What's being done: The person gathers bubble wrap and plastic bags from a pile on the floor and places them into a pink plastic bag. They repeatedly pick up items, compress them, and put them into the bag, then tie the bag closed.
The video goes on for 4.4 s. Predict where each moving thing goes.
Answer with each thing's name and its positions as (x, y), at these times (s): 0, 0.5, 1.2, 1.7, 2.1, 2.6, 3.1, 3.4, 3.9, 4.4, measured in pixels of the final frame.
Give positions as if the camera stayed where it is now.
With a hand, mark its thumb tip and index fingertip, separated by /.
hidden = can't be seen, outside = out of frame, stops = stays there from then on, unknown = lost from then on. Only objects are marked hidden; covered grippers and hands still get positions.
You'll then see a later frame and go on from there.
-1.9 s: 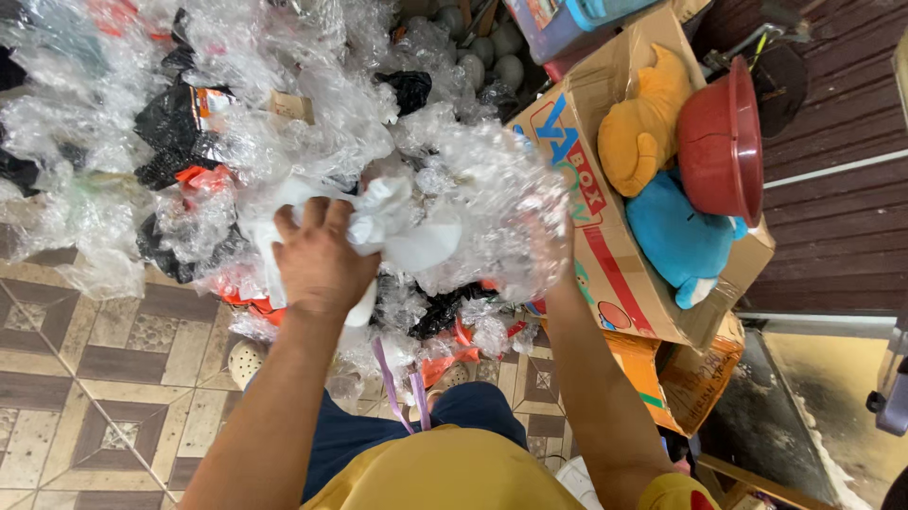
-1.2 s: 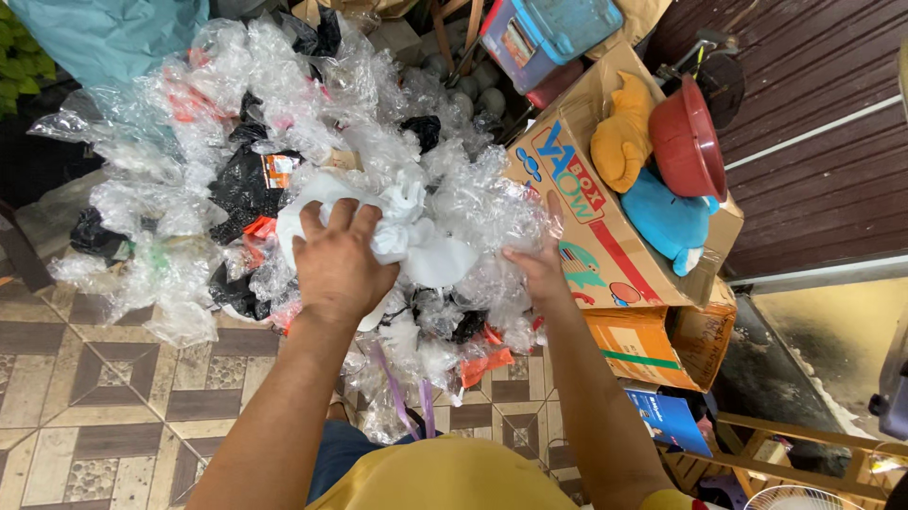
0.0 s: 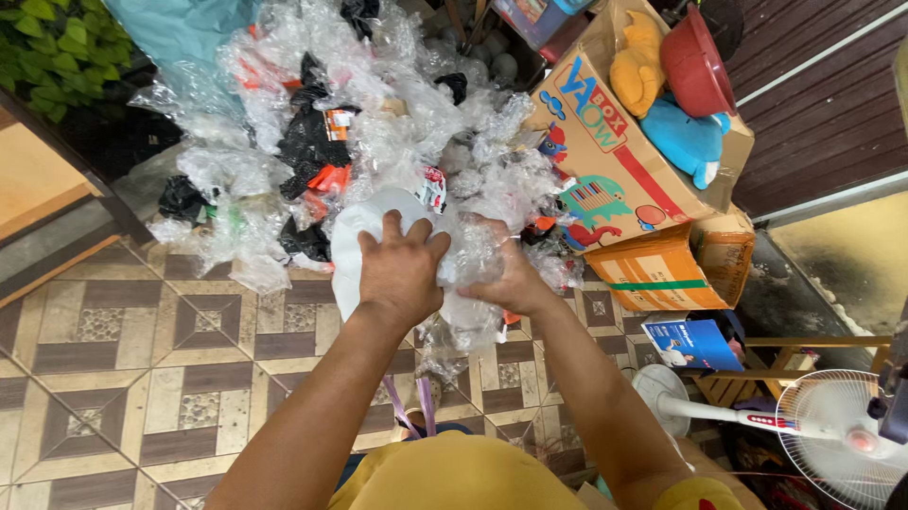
white foam sheet and plastic bundle: (390, 241) (363, 239) (311, 234) (215, 302) (68, 394) outside outside hidden hidden hidden
clear bubble wrap wad: (475, 269) (503, 262) (501, 201) (460, 200) (398, 217) (190, 272) outside outside outside hidden
left hand: (430, 286)/(437, 244) (389, 275)/(382, 222) (345, 273)/(300, 171) (274, 330)/(166, 252) (167, 422)/outside outside unknown
right hand: (469, 295)/(484, 223) (505, 261)/(534, 226) (481, 222)/(579, 158) (439, 230)/(512, 148) (383, 245)/(455, 160) (205, 303)/(193, 212) outside outside unknown

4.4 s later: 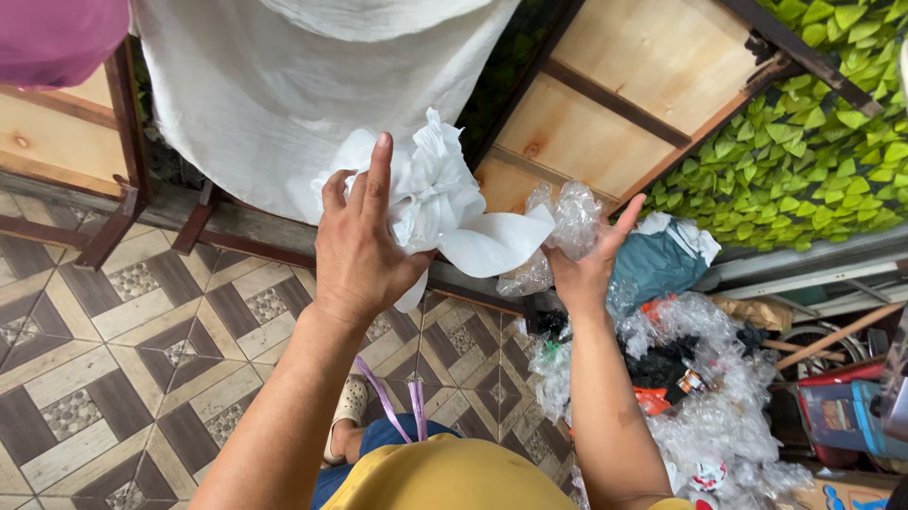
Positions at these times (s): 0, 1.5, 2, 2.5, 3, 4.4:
white foam sheet and plastic bundle: (423, 198) outside hidden outside outside outside
clear bubble wrap wad: (560, 229) outside outside outside outside outside
pink plastic bag: (54, 35) (54, 35) outside outside outside outside
left hand: (431, 258)/(381, 137) outside unknown
right hand: (542, 237)/(636, 196) (88, 25)/outside outside outside outside outside

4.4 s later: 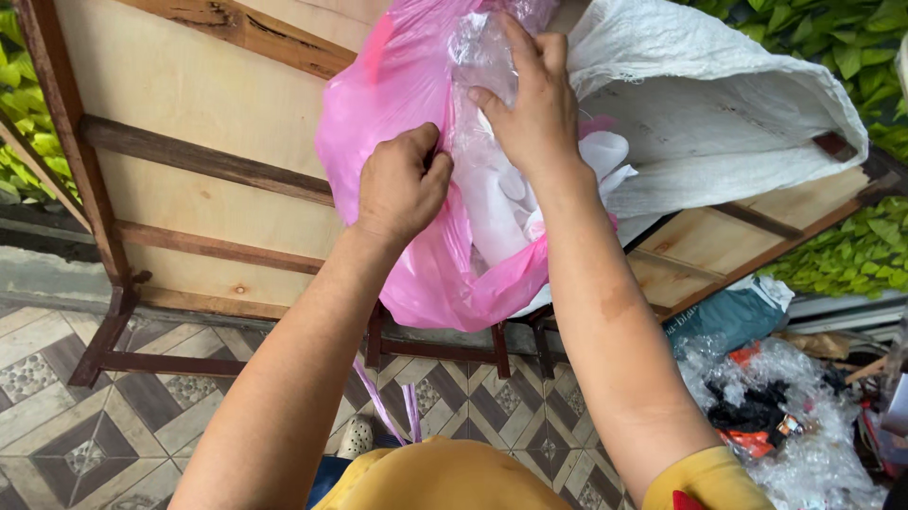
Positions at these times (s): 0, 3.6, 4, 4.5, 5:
white foam sheet and plastic bundle: (525, 198) (490, 251) (494, 246) (501, 238) (466, 343)
pink plastic bag: (433, 177) (386, 101) (354, 91) (396, 230) (402, 192)
left hand: (442, 154)/(432, 158) (641, 90)/(646, 75) (535, 201)/(573, 180) (453, 164)/(451, 146) (462, 193)/(454, 192)
right hand: (478, 94)/(510, 7) (529, 154)/(527, 128) (517, 185)/(519, 169) (593, 321)/(586, 313) (498, 330)/(480, 326)

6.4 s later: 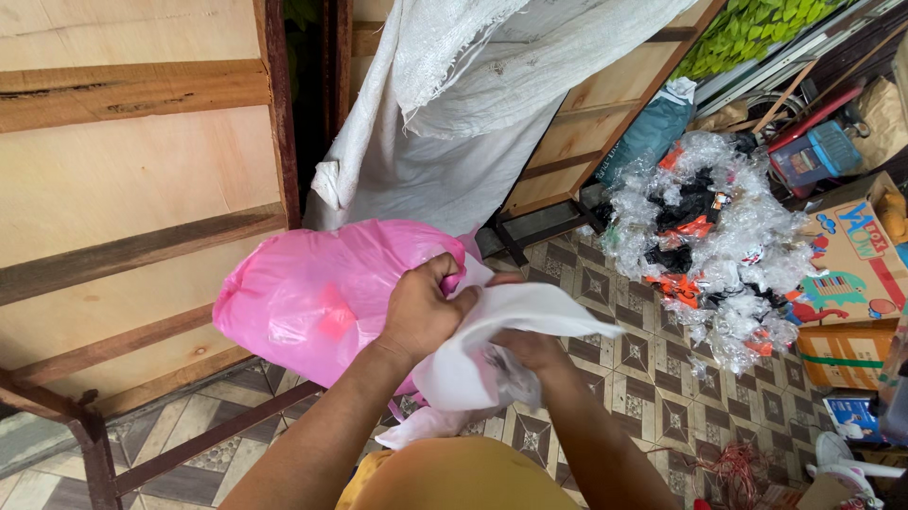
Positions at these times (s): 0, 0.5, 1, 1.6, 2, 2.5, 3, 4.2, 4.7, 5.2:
white foam sheet and plastic bundle: (490, 347) (485, 298) (485, 277) (434, 368) (434, 344) (432, 291) (435, 304) (444, 273) (469, 276) (444, 365)
pink plastic bag: (333, 300) (322, 327) (292, 326) (289, 311) (245, 321) (318, 330) (359, 260) (400, 264) (476, 270) (352, 333)
left hand: (479, 292)/(460, 284) (456, 304)/(445, 266) (421, 282)/(414, 246) (467, 328)/(469, 305) (433, 298)/(456, 267) (409, 280)/(424, 229) (422, 278)/(420, 272) (402, 279)/(405, 282) (470, 286)/(456, 289) (480, 281)/(474, 296)
right hand: (484, 339)/(486, 284) (483, 290)/(512, 241) (528, 271)/(527, 249) (431, 262)/(412, 251) (415, 251)/(404, 236) (468, 240)/(464, 232) (426, 277)/(435, 278) (517, 283)/(516, 241) (490, 270)/(490, 242) (454, 345)/(432, 310)

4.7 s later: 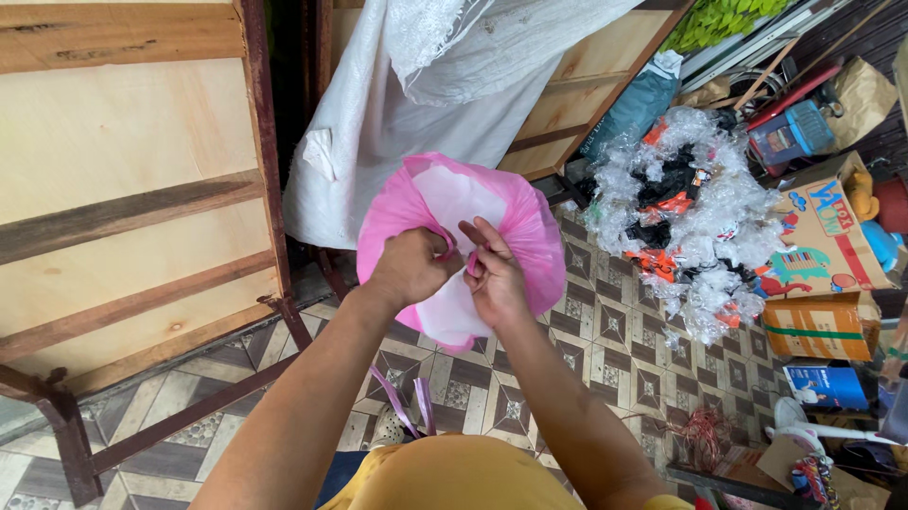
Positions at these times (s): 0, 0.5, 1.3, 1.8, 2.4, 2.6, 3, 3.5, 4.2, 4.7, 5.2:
white foam sheet and plastic bundle: (454, 255) (432, 345) (490, 356) (539, 347) (535, 333) (480, 322) (561, 308) (542, 280) (579, 233) (586, 228) (564, 243)
pink plastic bag: (461, 248) (335, 316) (354, 341) (441, 304) (440, 304) (451, 332) (459, 337) (426, 309) (462, 266) (455, 257) (439, 291)
left hand: (456, 265)/(441, 268) (466, 260)/(460, 275) (467, 253)/(448, 251) (479, 324)/(502, 267) (495, 270)/(498, 267) (481, 266)/(480, 267) (478, 253)/(481, 258) (510, 240)/(507, 243) (515, 278)/(512, 237) (522, 256)/(526, 241) (499, 251)/(506, 231)
right hand: (476, 248)/(475, 219) (441, 325)/(417, 290) (450, 283)/(432, 271) (485, 310)/(474, 294) (490, 297)/(498, 250) (483, 276)/(493, 256) (492, 319)/(499, 295) (499, 290)/(487, 275) (539, 271)/(533, 255) (537, 247)/(532, 240) (524, 257)/(515, 253)

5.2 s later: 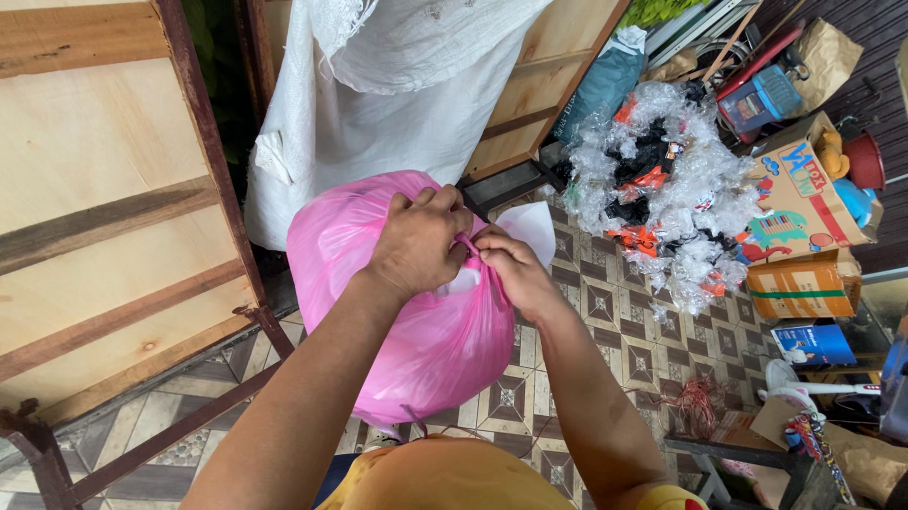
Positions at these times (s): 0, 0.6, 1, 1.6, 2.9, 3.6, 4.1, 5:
white foam sheet and plastic bundle: (522, 235) (515, 240) (502, 243) (525, 243) (463, 224) (450, 224) (419, 205) (429, 195)
pink plastic bag: (400, 295) (395, 300) (379, 302) (393, 284) (354, 291) (356, 287) (355, 285) (391, 290)
left hand: (455, 250)/(461, 229) (465, 269)/(470, 257) (450, 259)/(448, 254) (462, 246)/(462, 243) (390, 249)/(416, 241) (418, 299)/(427, 248) (414, 258)/(412, 246) (465, 260)/(462, 251)
right hand: (485, 253)/(476, 250) (475, 259)/(463, 256) (460, 267)/(453, 250) (467, 255)/(466, 251) (440, 267)/(440, 260) (440, 262)/(431, 260) (435, 261)/(431, 261) (475, 260)/(476, 247)

